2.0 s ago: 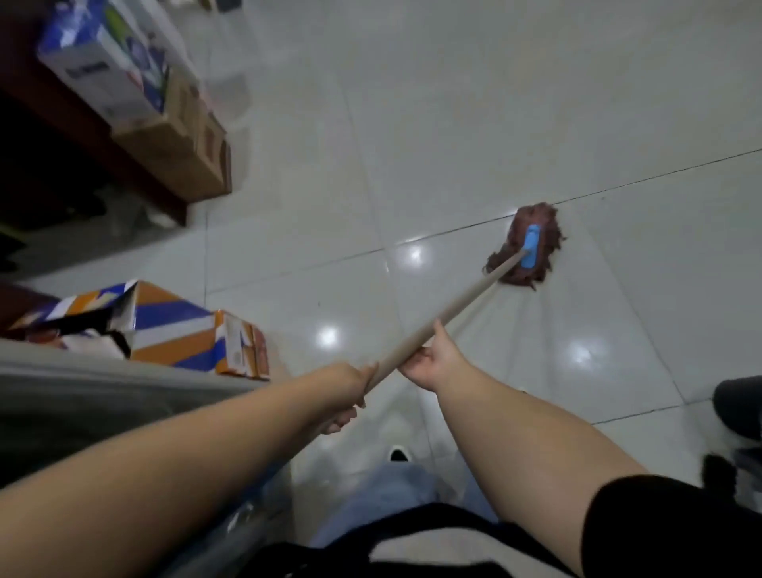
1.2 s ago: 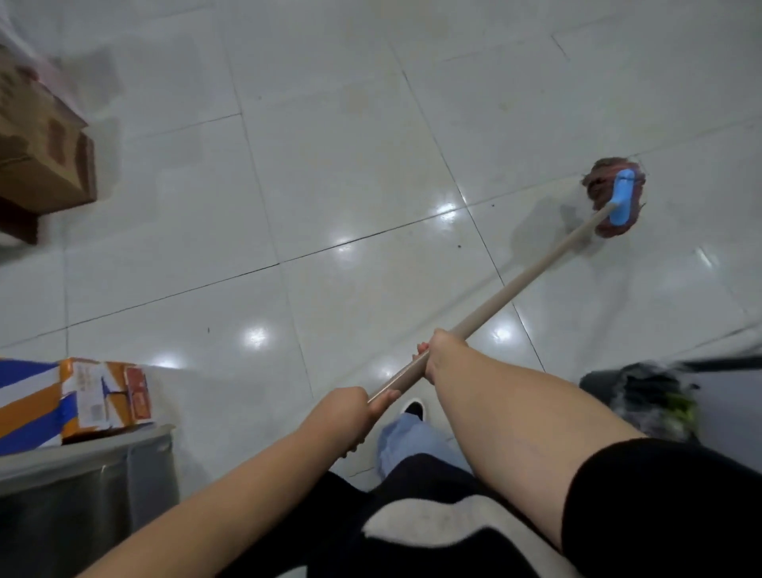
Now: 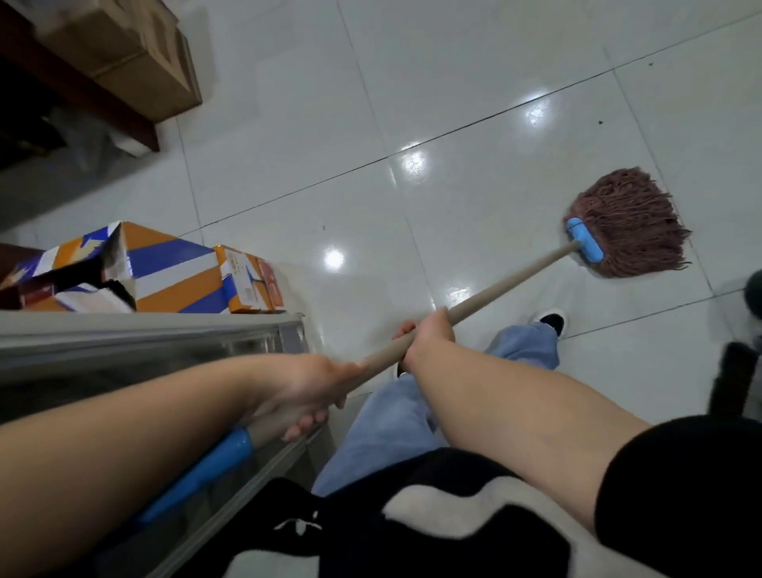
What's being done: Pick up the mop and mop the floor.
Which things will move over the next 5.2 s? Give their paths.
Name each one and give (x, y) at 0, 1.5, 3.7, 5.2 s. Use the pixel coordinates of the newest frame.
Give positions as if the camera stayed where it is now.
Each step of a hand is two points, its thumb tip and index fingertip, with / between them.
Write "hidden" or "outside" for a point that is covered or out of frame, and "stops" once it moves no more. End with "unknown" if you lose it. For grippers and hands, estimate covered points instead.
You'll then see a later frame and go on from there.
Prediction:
brown string mop with blue grip: (474, 304) outside outside outside
left hand: (364, 363)/(339, 411) outside unknown
right hand: (433, 301)/(416, 319) outside outside outside

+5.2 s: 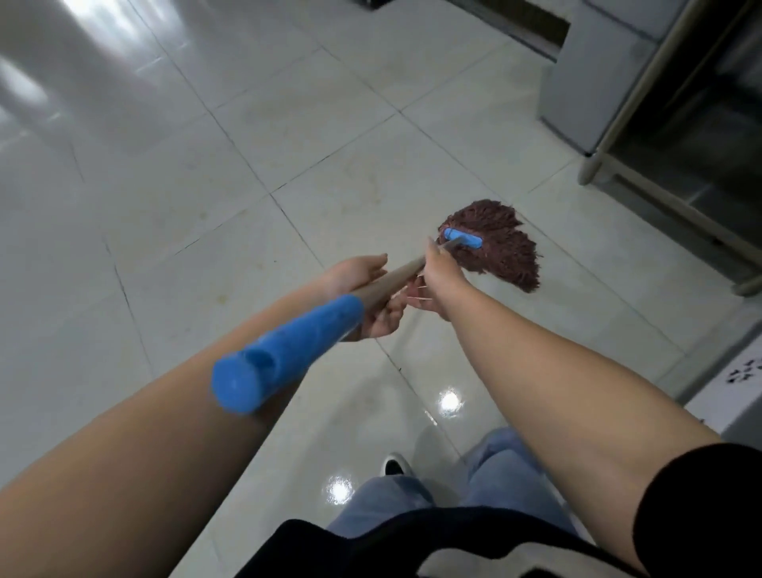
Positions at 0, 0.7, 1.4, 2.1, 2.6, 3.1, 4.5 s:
brown string mop with blue grip: (414, 267) (724, 1) outside outside outside (649, 69) (657, 101)
left hand: (385, 256)/(408, 283) outside outside outside outside (626, 81)/(644, 73) (643, 107)/(659, 90)
right hand: (425, 237)/(413, 251) outside outside outside outside (697, 25)/(706, 19) (693, 59)/(723, 34)

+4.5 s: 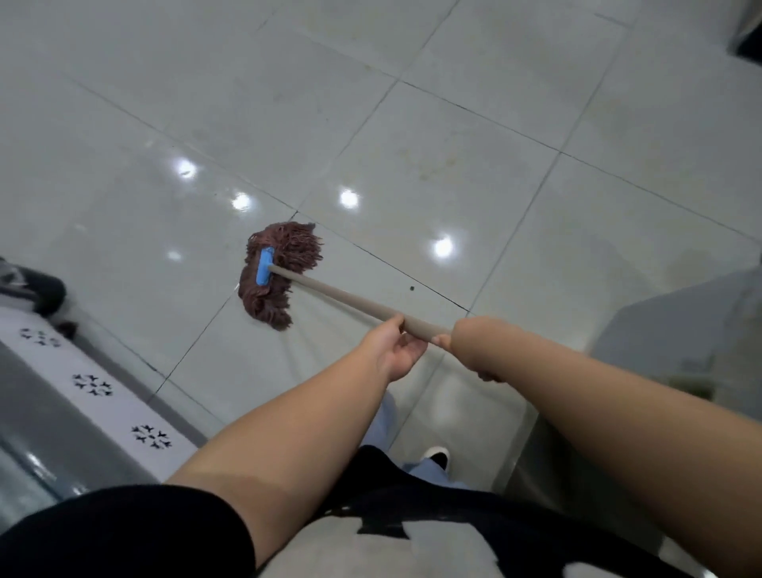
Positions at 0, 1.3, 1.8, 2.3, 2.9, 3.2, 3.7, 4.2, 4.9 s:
brown string mop with blue grip: (363, 306) outside outside outside outside outside outside outside outside
left hand: (404, 316)/(420, 322) outside outside outside outside outside outside outside outside
right hand: (437, 335)/(468, 356) (10, 87)/outside outside outside outside outside outside outside outside

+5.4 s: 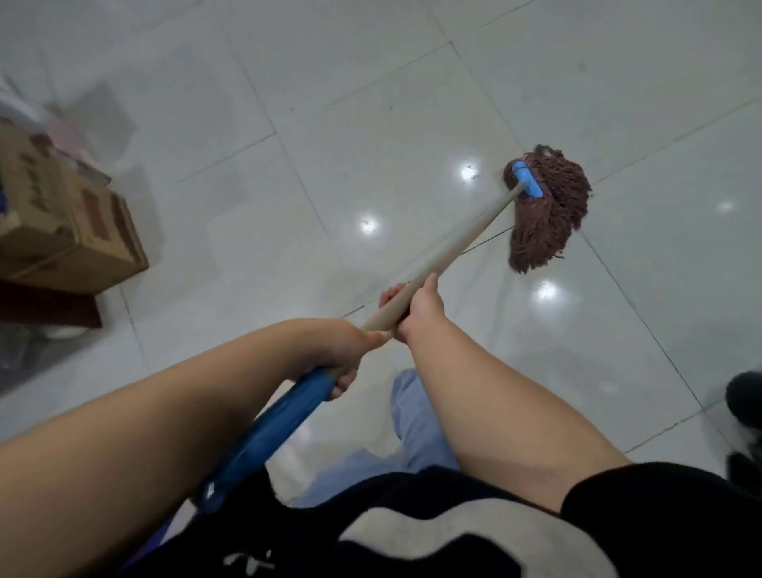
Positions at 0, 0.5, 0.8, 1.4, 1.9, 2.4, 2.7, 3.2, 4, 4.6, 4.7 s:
brown string mop with blue grip: (441, 262) (561, 63) outside outside outside outside outside outside outside outside outside
left hand: (393, 332)/(358, 367) (530, 88)/(499, 108) outside/(593, 16) outside outside outside outside outside outside outside outside
right hand: (428, 269)/(397, 287) (532, 88)/(511, 89) (601, 24)/(581, 23) outside outside outside outside outside outside outside outside

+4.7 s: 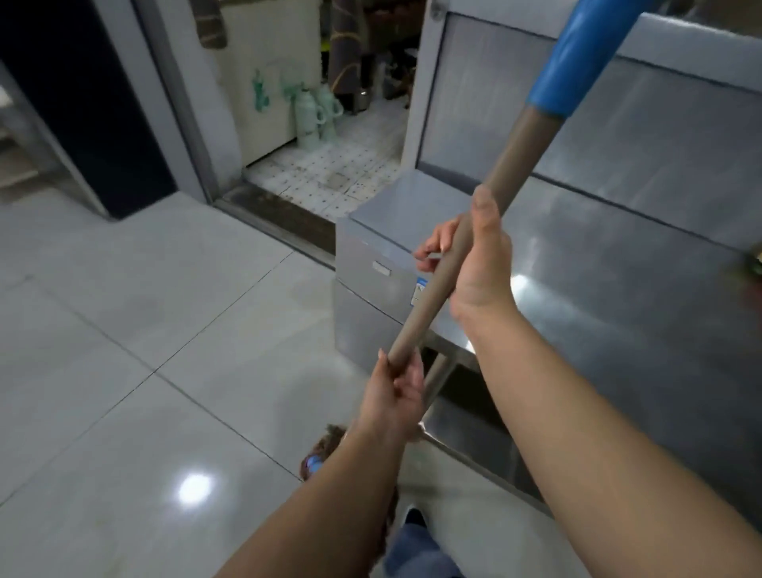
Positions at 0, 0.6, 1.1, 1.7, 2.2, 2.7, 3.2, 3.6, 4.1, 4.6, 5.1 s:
brown string mop with blue grip: (405, 346) (312, 276) (232, 333) (181, 299) (161, 305) (209, 279) (196, 328) (79, 433) outside outside outside
left hand: (386, 343)/(409, 346) (265, 295)/(284, 288) (205, 353)/(221, 346) (179, 322)/(190, 315) (163, 310)/(170, 298) (225, 263)/(233, 258) (210, 334)/(210, 322) (101, 417)/(104, 404) outside/(18, 562) outside outside
right hand: (466, 188)/(444, 244) outside/(351, 85) (236, 204)/(247, 225) (126, 226)/(170, 228) (170, 239)/(192, 222) (254, 203)/(275, 202) (226, 284)/(249, 270) (120, 394)/(140, 376) outside outside outside

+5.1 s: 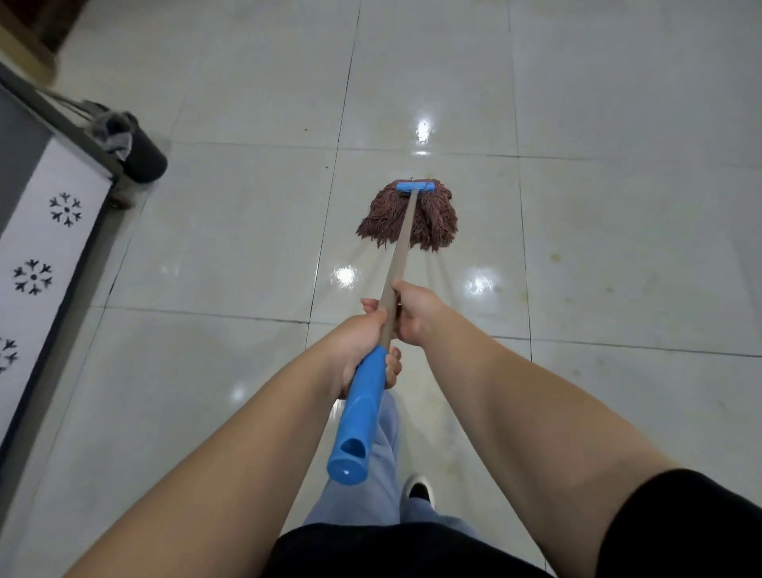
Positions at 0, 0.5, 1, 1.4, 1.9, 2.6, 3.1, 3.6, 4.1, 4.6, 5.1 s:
brown string mop with blue grip: (396, 269) (413, 84) outside outside outside outside outside outside outside outside outside
left hand: (392, 308)/(404, 337) (416, 97)/(424, 107) outside outside outside outside outside outside outside outside outside
right hand: (391, 283)/(380, 295) (416, 102)/(401, 119) outside/(470, 1) outside outside outside outside outside outside outside outside

